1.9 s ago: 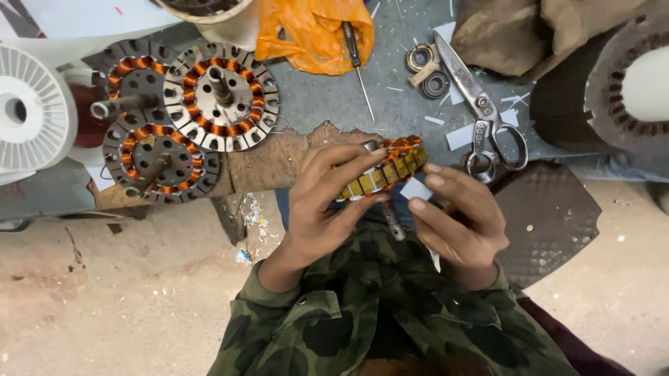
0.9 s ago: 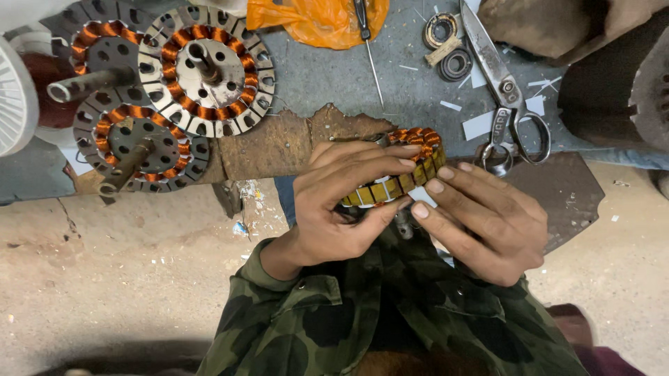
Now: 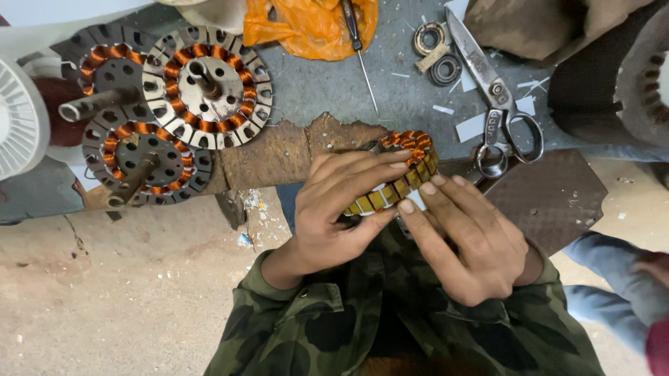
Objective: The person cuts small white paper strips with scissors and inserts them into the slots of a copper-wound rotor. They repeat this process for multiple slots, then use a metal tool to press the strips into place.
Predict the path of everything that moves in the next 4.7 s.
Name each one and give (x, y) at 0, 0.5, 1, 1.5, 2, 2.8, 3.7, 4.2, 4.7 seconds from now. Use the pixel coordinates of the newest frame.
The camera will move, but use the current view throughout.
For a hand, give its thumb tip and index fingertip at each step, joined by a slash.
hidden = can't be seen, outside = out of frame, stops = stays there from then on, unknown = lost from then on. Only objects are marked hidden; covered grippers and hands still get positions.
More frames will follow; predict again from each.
copper-wound rotor with yellow rim: (391, 180) (401, 179) (401, 179) (400, 178) (385, 186) (381, 184) (356, 162) (367, 163) (367, 172)
black-handled screwdriver: (356, 46) (356, 46) (356, 46) (356, 46) (356, 46) (356, 46) (459, 64) (510, 183) (463, 203)
left hand: (398, 207)/(399, 165) (406, 204)/(406, 164) (407, 207)/(406, 165) (409, 207)/(408, 165) (413, 227)/(382, 165) (399, 217)/(380, 177) (366, 195)/(353, 144) (385, 194)/(375, 142) (384, 193)/(374, 160)
right hand: (413, 209)/(409, 197) (423, 207)/(421, 198) (429, 216)/(417, 199) (436, 220)/(422, 203) (405, 220)/(414, 165) (406, 191)/(410, 152) (431, 87)/(451, 72) (454, 175)/(505, 154) (415, 177)/(461, 178)

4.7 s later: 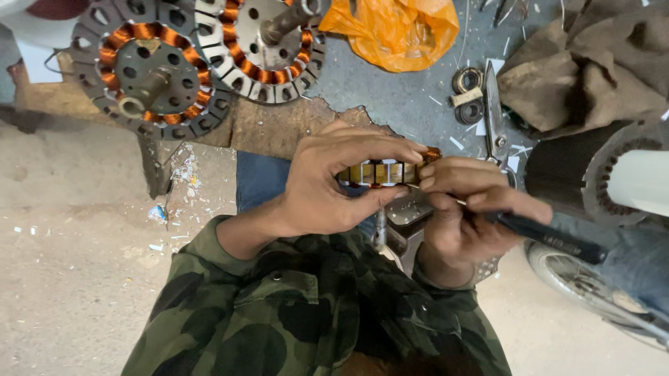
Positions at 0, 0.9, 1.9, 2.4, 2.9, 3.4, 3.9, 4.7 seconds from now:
copper-wound rotor with yellow rim: (387, 170) (385, 167) (381, 96) (384, 113) stops
large steel scissors: (498, 140) (498, 140) (511, 124) (509, 135) (516, 189) (471, 249) (431, 236) (438, 223)
black-handled screwdriver: (497, 216) (505, 265) (433, 78) stops
long white paper strip: (476, 161) (476, 161) (476, 161) (476, 161) (476, 161) (488, 174) (492, 192) (485, 155)
left hand: (402, 194)/(412, 159) (398, 191)/(407, 157) (406, 46)/(411, 15) (445, 212)/(461, 203) (433, 200)/(469, 171) (457, 181)/(478, 164) (467, 196)/(476, 173) (471, 189)/(485, 170)
right hand: (444, 186)/(485, 197) (439, 231)/(459, 232) (489, 133)/(510, 117) (487, 182)/(518, 150) (491, 221)/(535, 196) (430, 252)/(470, 230) (416, 280)/(428, 215) (412, 256)/(434, 205)

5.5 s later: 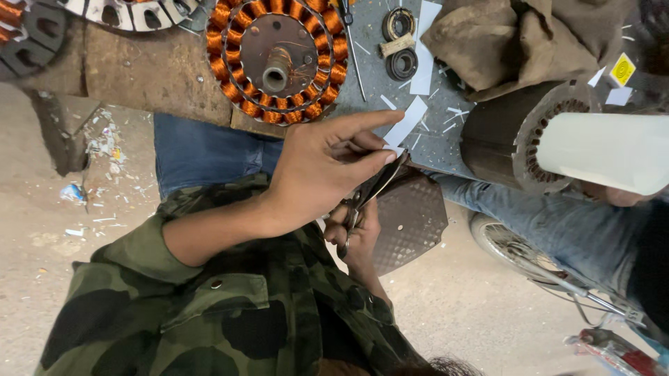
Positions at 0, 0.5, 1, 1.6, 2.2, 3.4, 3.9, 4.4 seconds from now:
copper-wound rotor with yellow rim: (277, 54) (277, 54) (277, 54) (277, 54) (284, 65) (271, 124) (275, 133) (278, 136)
large steel scissors: (366, 190) (407, 174) (433, 88) (425, 86) stops
small white paper piece: (394, 150) (379, 150) (338, 155) (284, 97) (370, 124) (303, 149) (303, 157) (302, 160)
left hand: (388, 157)/(398, 115) (379, 160)/(395, 130) (326, 154)/(338, 145) (187, 34)/outside (288, 66)/outside (280, 151)/(284, 101) (281, 155)/(286, 110) (281, 162)/(286, 111)
right hand: (326, 223)/(356, 178) (362, 205)/(402, 163) (411, 137)/(453, 88) (284, 94)/(288, 88) (372, 131)/(387, 126) (303, 168)/(310, 152) (290, 177)/(294, 162) (290, 182)/(289, 162)

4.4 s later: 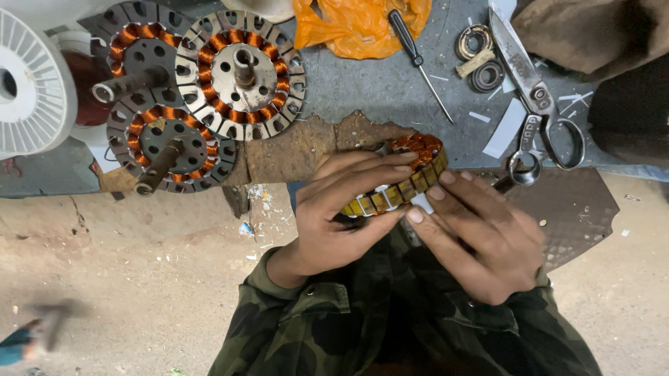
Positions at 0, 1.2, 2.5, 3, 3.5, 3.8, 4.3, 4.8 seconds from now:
copper-wound rotor with yellow rim: (395, 183) (389, 196) (384, 176) (380, 179) (384, 174) (391, 128) (384, 115) (384, 115)
large steel scissors: (537, 95) (537, 95) (537, 95) (537, 95) (537, 95) (537, 95) (544, 99) (555, 145)
long white paper strip: (505, 128) (505, 128) (505, 128) (505, 128) (505, 128) (505, 128) (505, 128) (494, 153)
small white paper piece: (421, 203) (406, 221) hidden hidden hidden hidden hidden hidden
left hand: (403, 208)/(399, 170) (412, 241)/(390, 186) (392, 206)/(390, 159) (397, 201)/(385, 160) (400, 192)/(385, 156) (391, 127)/(378, 91) (354, 125)/(353, 90) (464, 188)/(498, 173)
right hand: (414, 222)/(410, 209) (402, 229)/(415, 171) (422, 173)/(425, 180) (412, 189)/(416, 185) (420, 177)/(421, 177) (449, 143)/(434, 135) (540, 168)/(554, 125) (535, 198)/(581, 146)

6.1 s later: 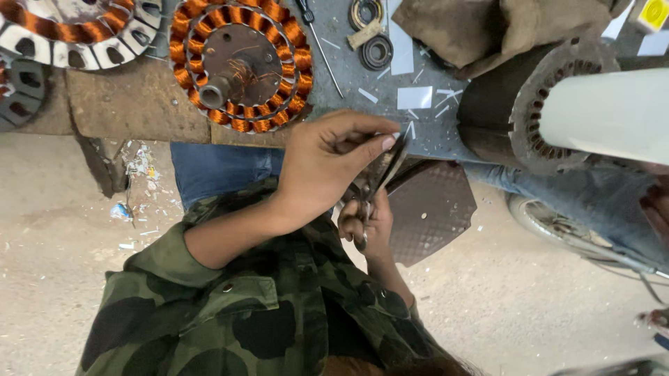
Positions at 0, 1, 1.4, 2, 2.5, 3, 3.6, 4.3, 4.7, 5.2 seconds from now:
copper-wound rotor with yellow rim: (240, 63) (240, 63) (240, 63) (240, 63) (240, 63) (240, 63) (240, 63) (240, 63) (247, 54) (242, 115)
large steel scissors: (374, 183) (372, 185) (428, 139) (356, 194) (358, 190) (383, 181) (424, 76) (401, 63) stops
small white paper piece: (395, 137) (385, 141) (360, 162) (360, 156) (362, 156) (360, 154) (323, 147) (253, 102) (261, 122) (272, 149)
left hand: (384, 142)/(395, 121) (386, 149)/(389, 108) (357, 166)/(367, 144) (360, 164)/(363, 127) (364, 166)/(368, 125) (359, 165)/(364, 122) (311, 151)/(325, 137) (179, 116)/(163, 89) (231, 1)/outside (249, 139)/(189, 60)
right hand: (347, 223)/(364, 170) (344, 214)/(363, 171) (391, 172)/(447, 126) (324, 242)/(342, 187) (323, 247)/(353, 167) (342, 212)/(375, 163) (385, 117)/(448, 53) (266, 109)/(267, 100) (274, 94)/(279, 81) (344, 152)/(362, 150)

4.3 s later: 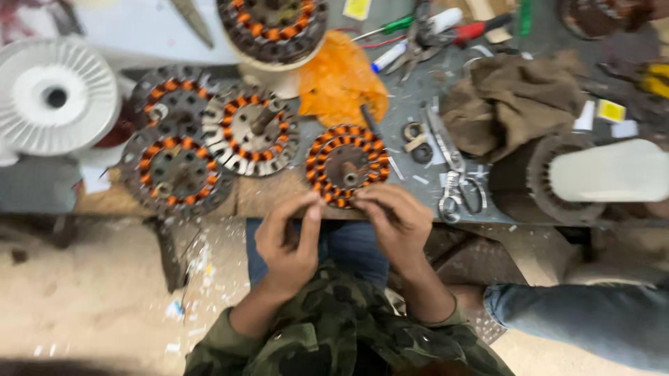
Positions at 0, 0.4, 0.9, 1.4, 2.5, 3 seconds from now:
copper-wound rotor with yellow rim: (347, 166) (351, 168) (357, 203) (355, 228) (360, 239) (360, 238)
small white paper piece: (356, 195) (364, 208) (374, 224) (385, 242) (384, 253) (380, 253)
left hand: (318, 206)/(314, 190) (351, 141)/(330, 103) (364, 216)/(339, 173) (360, 245)/(348, 203) (373, 253)/(373, 220) (370, 261)/(370, 220)
right hand: (363, 200)/(367, 193) (367, 190)/(372, 182) (422, 224)/(437, 220) (384, 263)/(391, 246) (384, 264)/(377, 258) (378, 260)/(374, 251)

